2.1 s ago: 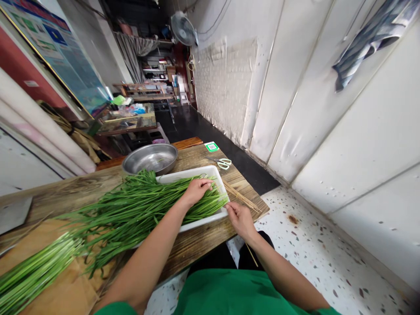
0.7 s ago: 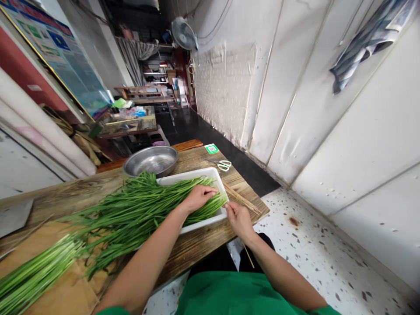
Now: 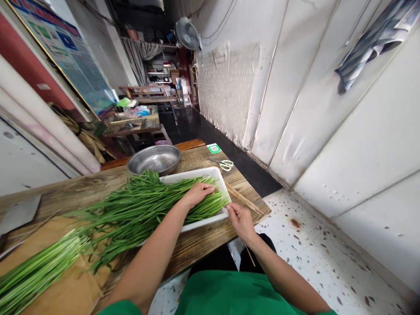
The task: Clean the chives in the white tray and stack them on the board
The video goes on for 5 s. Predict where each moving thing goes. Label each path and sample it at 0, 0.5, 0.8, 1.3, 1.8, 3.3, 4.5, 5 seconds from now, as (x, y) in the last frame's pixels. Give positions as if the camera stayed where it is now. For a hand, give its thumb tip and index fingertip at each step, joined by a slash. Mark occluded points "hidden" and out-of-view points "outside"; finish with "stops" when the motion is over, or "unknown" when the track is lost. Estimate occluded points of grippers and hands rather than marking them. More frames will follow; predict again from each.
right hand: (229, 206)/(226, 214) (230, 206)/(226, 214) (229, 206)/(226, 212) (216, 183)/(214, 178) (219, 175)/(222, 180) (226, 188)/(227, 177) (235, 218)/(230, 222) (235, 216)/(233, 223)

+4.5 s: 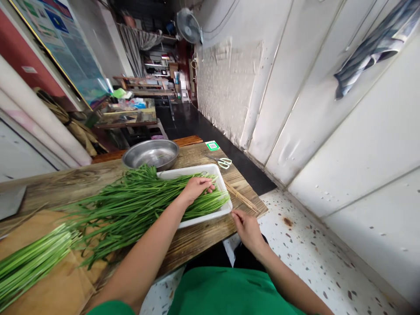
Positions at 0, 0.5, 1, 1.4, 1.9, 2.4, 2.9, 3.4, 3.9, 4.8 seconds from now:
left hand: (213, 183)/(215, 182) (214, 185)/(217, 183) (214, 185)/(217, 184) (213, 185)/(216, 184) (213, 185)/(216, 184) (212, 185)/(216, 184) (212, 185)/(216, 184) (212, 185)/(216, 185) (213, 186)/(216, 190) (210, 187)/(208, 189)
right hand: (234, 215)/(229, 219) (235, 214)/(231, 221) (235, 213)/(231, 220) (234, 213)/(230, 219) (235, 214)/(230, 219) (234, 214)/(230, 219) (234, 214)/(230, 219) (234, 214)/(230, 219) (234, 212)/(230, 219) (231, 214)/(228, 204)

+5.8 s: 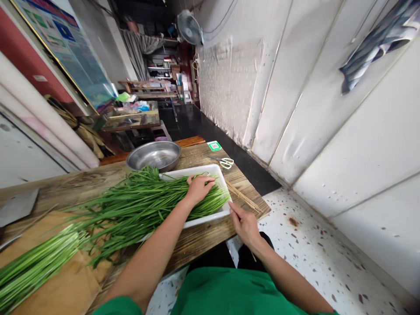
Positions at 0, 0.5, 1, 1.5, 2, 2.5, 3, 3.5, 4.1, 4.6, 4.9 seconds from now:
left hand: (214, 183)/(216, 182) (214, 183)/(215, 181) (214, 184)/(215, 182) (214, 184)/(215, 182) (214, 185)/(216, 183) (216, 184)/(218, 184) (209, 183)/(208, 186) (215, 182)/(217, 184) stops

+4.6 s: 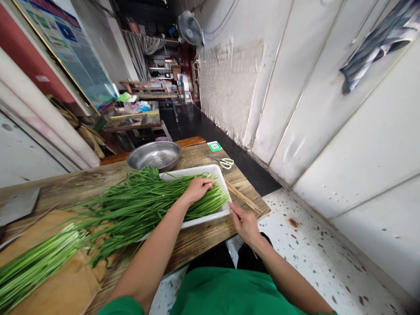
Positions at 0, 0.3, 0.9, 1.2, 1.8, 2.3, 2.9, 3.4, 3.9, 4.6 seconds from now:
left hand: (211, 185)/(216, 182) (212, 185)/(216, 182) (204, 177)/(206, 177) (206, 183)/(205, 181) (205, 181)/(206, 179) (206, 182)/(205, 184) (213, 182)/(215, 184) (212, 181)/(214, 184) (213, 182)/(214, 186) (215, 188)/(218, 186)

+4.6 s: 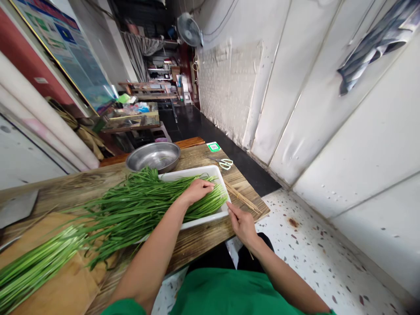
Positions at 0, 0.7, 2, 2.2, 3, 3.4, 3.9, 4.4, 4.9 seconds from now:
left hand: (214, 189)/(217, 187) (207, 181)/(208, 180) (213, 182)/(214, 183) (213, 182)/(215, 183) (213, 182)/(215, 184) (215, 187)/(216, 189) (206, 184)/(204, 184) (208, 183)/(207, 184) (214, 184)/(214, 182)

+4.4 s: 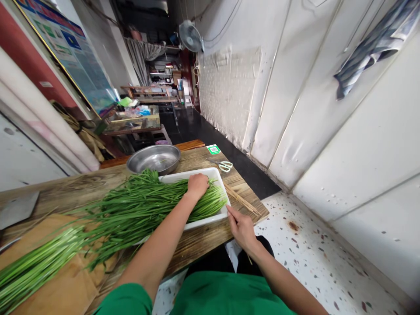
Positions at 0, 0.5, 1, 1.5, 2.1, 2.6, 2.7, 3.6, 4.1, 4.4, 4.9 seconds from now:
left hand: (208, 185)/(206, 185) (214, 185)/(214, 184) (215, 185)/(215, 184) (214, 185)/(215, 185) (214, 186)/(215, 184) (209, 185)/(215, 184) (211, 185)/(215, 184) (203, 178)/(205, 179) (207, 179)/(204, 180) (207, 181)/(206, 184) (213, 178)/(213, 179)

